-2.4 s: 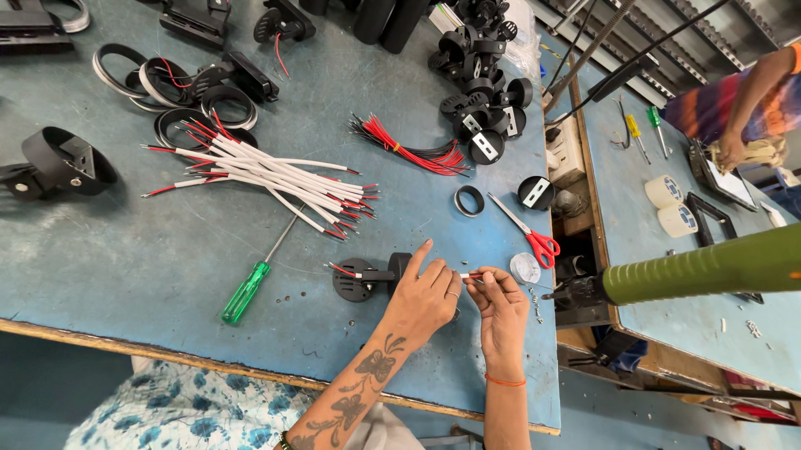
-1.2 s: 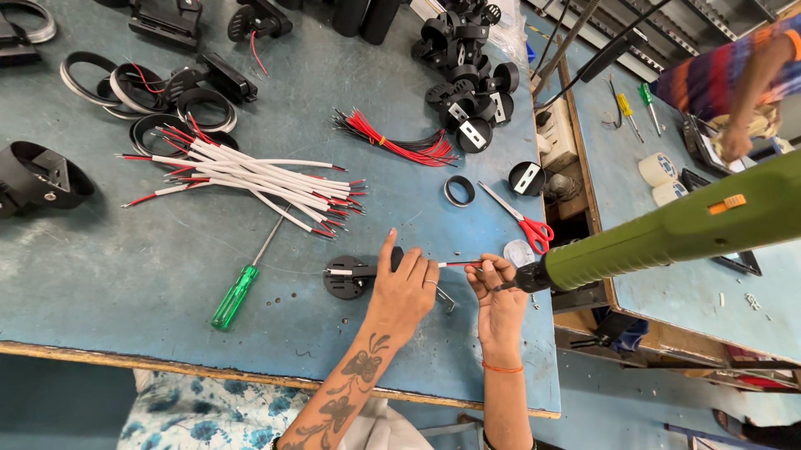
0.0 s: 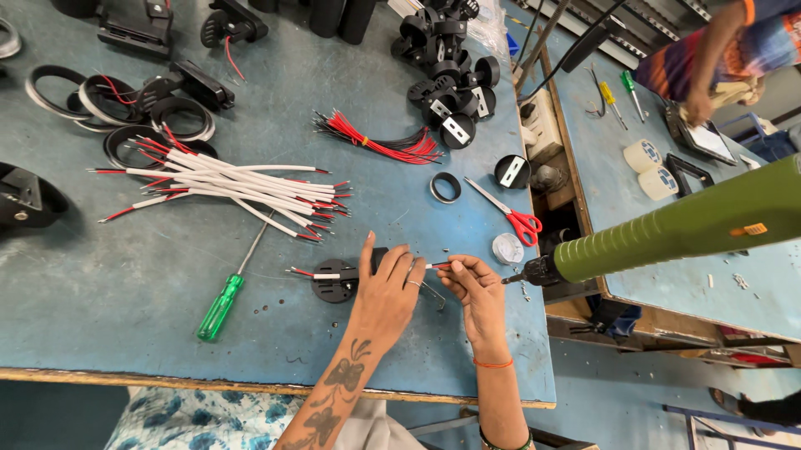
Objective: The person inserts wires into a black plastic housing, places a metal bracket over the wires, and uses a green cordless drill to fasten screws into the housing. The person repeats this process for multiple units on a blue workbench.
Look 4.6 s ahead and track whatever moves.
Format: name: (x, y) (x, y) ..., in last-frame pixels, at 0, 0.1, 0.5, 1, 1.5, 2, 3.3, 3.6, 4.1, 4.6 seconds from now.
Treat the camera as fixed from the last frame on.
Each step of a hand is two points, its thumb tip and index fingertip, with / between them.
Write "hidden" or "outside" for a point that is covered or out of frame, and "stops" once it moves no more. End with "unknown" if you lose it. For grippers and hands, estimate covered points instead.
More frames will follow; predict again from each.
black round plastic housing with hinged disc: (369, 267) (369, 268) (372, 273) (371, 271) (352, 268) (340, 266) (329, 259) (332, 262) (336, 266) (332, 269)
white cable with red and black wire ends: (428, 266) (429, 267) (414, 270) (411, 268) (377, 259) (365, 309) (341, 313) (343, 316) (349, 322) (349, 319)
slotted metal bracket: (433, 294) (433, 294) (433, 294) (433, 294) (433, 294) (433, 294) (433, 294) (417, 284) (424, 268) (326, 252)
left hand: (412, 281)/(419, 258) (411, 285)/(420, 259) (367, 304)/(402, 267) (375, 301)/(397, 270) (356, 300)/(348, 268) (339, 301)/(340, 262) (329, 270)/(318, 250) (332, 275)/(320, 252) (339, 278)/(326, 253) (338, 277)/(329, 250)
right hand: (458, 264)/(451, 261) (458, 264)/(452, 261) (459, 265)/(453, 262) (444, 270)/(443, 246) (378, 291)/(378, 258) (353, 308)/(355, 285) (438, 282)/(439, 269) (426, 294)/(424, 287) (418, 287)/(415, 261) (357, 260)/(343, 246)

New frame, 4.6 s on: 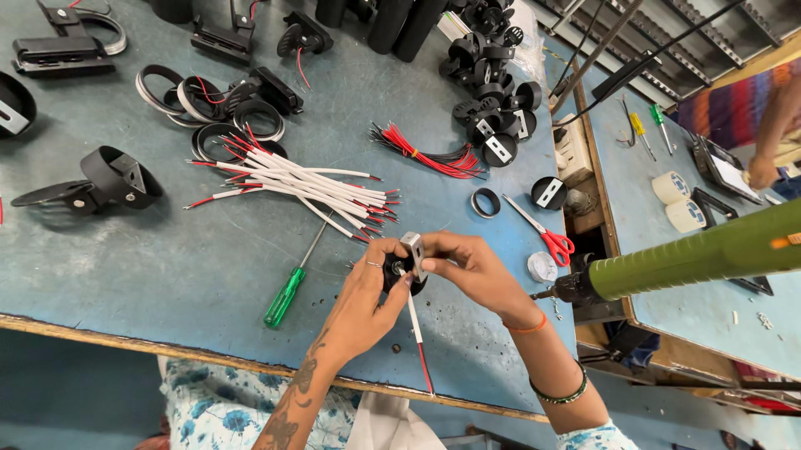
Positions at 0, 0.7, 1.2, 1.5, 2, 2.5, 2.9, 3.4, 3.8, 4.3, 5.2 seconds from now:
white cable with red and black wire ends: (414, 319) (413, 320) (414, 315) (409, 311) (403, 310) (409, 309) (411, 311) (408, 309) (406, 302) (416, 314) (428, 318)
slotted metal bracket: (413, 254) (406, 266) (408, 264) (415, 256) (403, 260) (410, 255) (409, 257) (408, 257) (401, 254) (411, 266) (406, 273)
left hand: (406, 279)/(399, 253) (404, 279)/(384, 234) (403, 277)/(392, 230) (397, 274)/(389, 232) (396, 273)/(385, 230) (403, 270)/(394, 229) (402, 271)/(391, 229) (400, 270)/(390, 227) (397, 263)/(393, 239) (406, 275)/(400, 246) (416, 294)/(403, 249)
right hand: (425, 265)/(411, 251) (422, 265)/(412, 261) (423, 263)/(410, 257) (415, 269)/(406, 242) (409, 266)/(394, 250) (414, 252)/(402, 251) (415, 254)/(403, 254) (415, 255)/(404, 255) (408, 250)/(400, 243) (399, 260)/(373, 249) (391, 275)/(373, 260)

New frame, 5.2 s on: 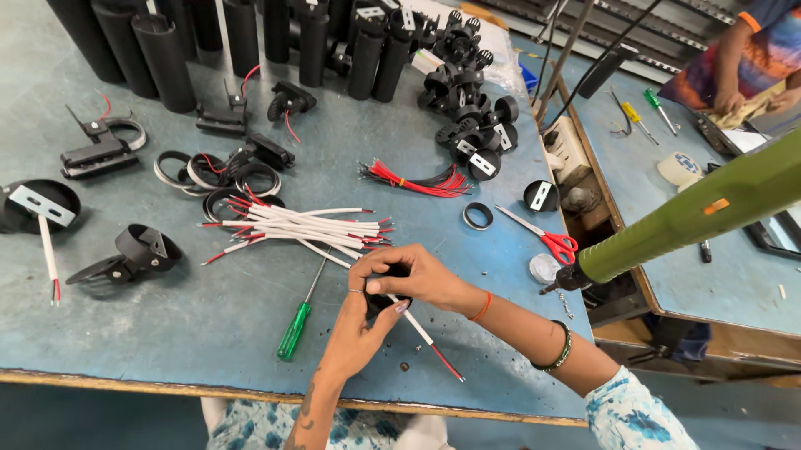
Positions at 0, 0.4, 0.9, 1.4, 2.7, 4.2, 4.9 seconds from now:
black round plastic housing with hinged disc: (387, 290) (387, 288) (381, 292) (370, 297) (409, 322) (395, 315) (405, 323)
white cable with red and black wire ends: (416, 325) (417, 327) (409, 320) (389, 332) hidden hidden hidden
slotted metal bracket: (385, 286) (385, 289) (381, 292) (368, 297) hidden (400, 324) (410, 341)
left hand: (402, 305)/(383, 266) (400, 307)/(379, 270) (370, 293)/(370, 275) (364, 290)/(356, 282) (425, 339)/(401, 301) (390, 310)/(395, 298) (396, 330)/(409, 315)
right hand: (373, 290)/(358, 279) (399, 294)/(377, 264) (392, 294)/(371, 263) (382, 293)/(365, 262) (418, 343)/(413, 311) (415, 330)/(409, 318) (408, 347)/(415, 341)

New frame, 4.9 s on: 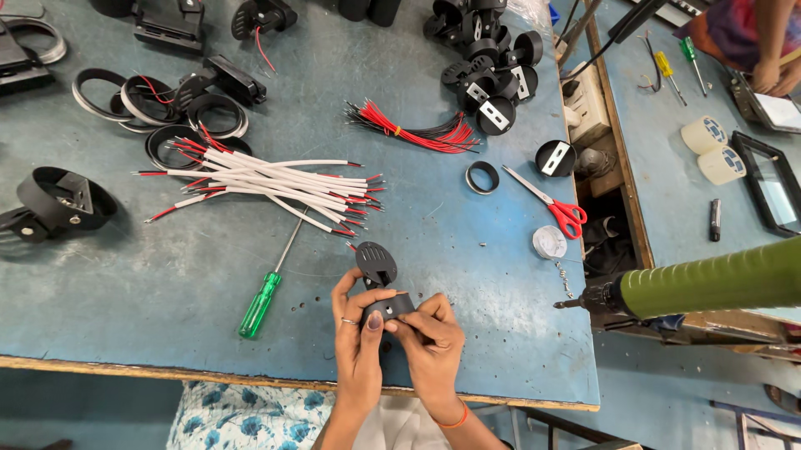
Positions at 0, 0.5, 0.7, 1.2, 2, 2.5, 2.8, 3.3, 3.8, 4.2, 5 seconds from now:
black round plastic housing with hinged disc: (386, 301) (385, 300) (385, 306) (387, 303) (392, 291) (419, 285) (426, 295) stops
white cable with red and black wire ends: hidden hidden (471, 299) (428, 321) (421, 332) (451, 319) (454, 328) (454, 327) (447, 321) (444, 322) (406, 253)
slotted metal bracket: (389, 321) (393, 315) (394, 321) (394, 314) (393, 302) hidden hidden hidden hidden hidden hidden
left hand: (374, 313)/(391, 295) (382, 310)/(389, 289) (409, 318)/(394, 290) (403, 316)/(398, 294) (403, 308)/(387, 277) (431, 299)/(421, 272) (434, 313)/(432, 289) (437, 313)/(435, 283) stops
right hand: (387, 324)/(395, 319) (394, 324)/(400, 315) (412, 321)/(410, 311) (450, 318)/(448, 307) (424, 329)/(415, 319) (505, 298)/(503, 286) (454, 309)/(450, 295) (449, 306)/(442, 293) (450, 310)/(439, 294) (451, 312)/(441, 298) (441, 305)/(441, 295)

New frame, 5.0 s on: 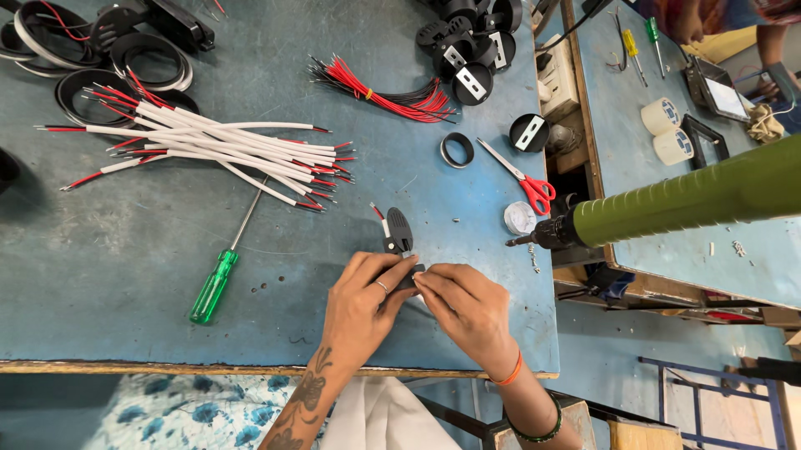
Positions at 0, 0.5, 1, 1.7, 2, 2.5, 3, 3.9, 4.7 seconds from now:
black round plastic housing with hinged disc: (405, 267) (404, 271) (407, 262) (406, 261) (405, 263) (406, 264) (408, 265) (387, 256) (411, 270)
white cable with red and black wire ends: (386, 228) (426, 310) (426, 306) (431, 302) (430, 302) (430, 305) (430, 301) (409, 268) (381, 310)
green electric drill driver: (695, 198) (695, 198) (740, 250) (762, 262) (719, 240) (682, 223) (663, 220) outside outside
left hand: (413, 289)/(416, 256) (414, 287)/(413, 268) (413, 281)/(412, 249) (415, 277)/(414, 252) (416, 281)/(415, 252) (416, 284)/(415, 253) (414, 282)/(417, 253) (380, 264)/(371, 237) (393, 349)/(399, 279)
right hand: (422, 284)/(423, 274) (442, 292)/(428, 276) (759, 285)/(766, 210) outside/(669, 252) (738, 287)/(592, 230) (698, 271)/(565, 211) (675, 271)/(544, 215) (521, 299)/(557, 275) (404, 292)/(409, 257)

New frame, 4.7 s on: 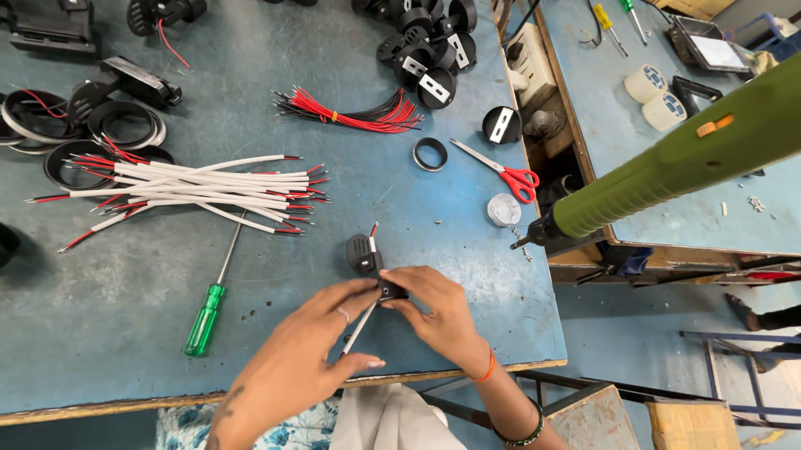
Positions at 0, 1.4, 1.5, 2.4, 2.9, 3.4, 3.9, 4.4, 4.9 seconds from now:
black round plastic housing with hinged disc: (387, 283) (392, 279) (392, 280) (401, 281) stops
white cable with red and black wire ends: (359, 326) (380, 345) (370, 371) (377, 375) stops
left hand: (376, 363)/(374, 293) (406, 290)/(395, 264) (407, 295)/(402, 267) (411, 298)/(412, 272) (415, 297)/(411, 271) stops
right hand: (387, 305)/(383, 271) (418, 285)/(412, 274) (417, 286)/(410, 275) (434, 303)/(417, 288) (430, 286)/(420, 278) (433, 286)/(418, 275) (423, 286)/(420, 277) (427, 292)/(421, 284) (468, 295)/(487, 278)

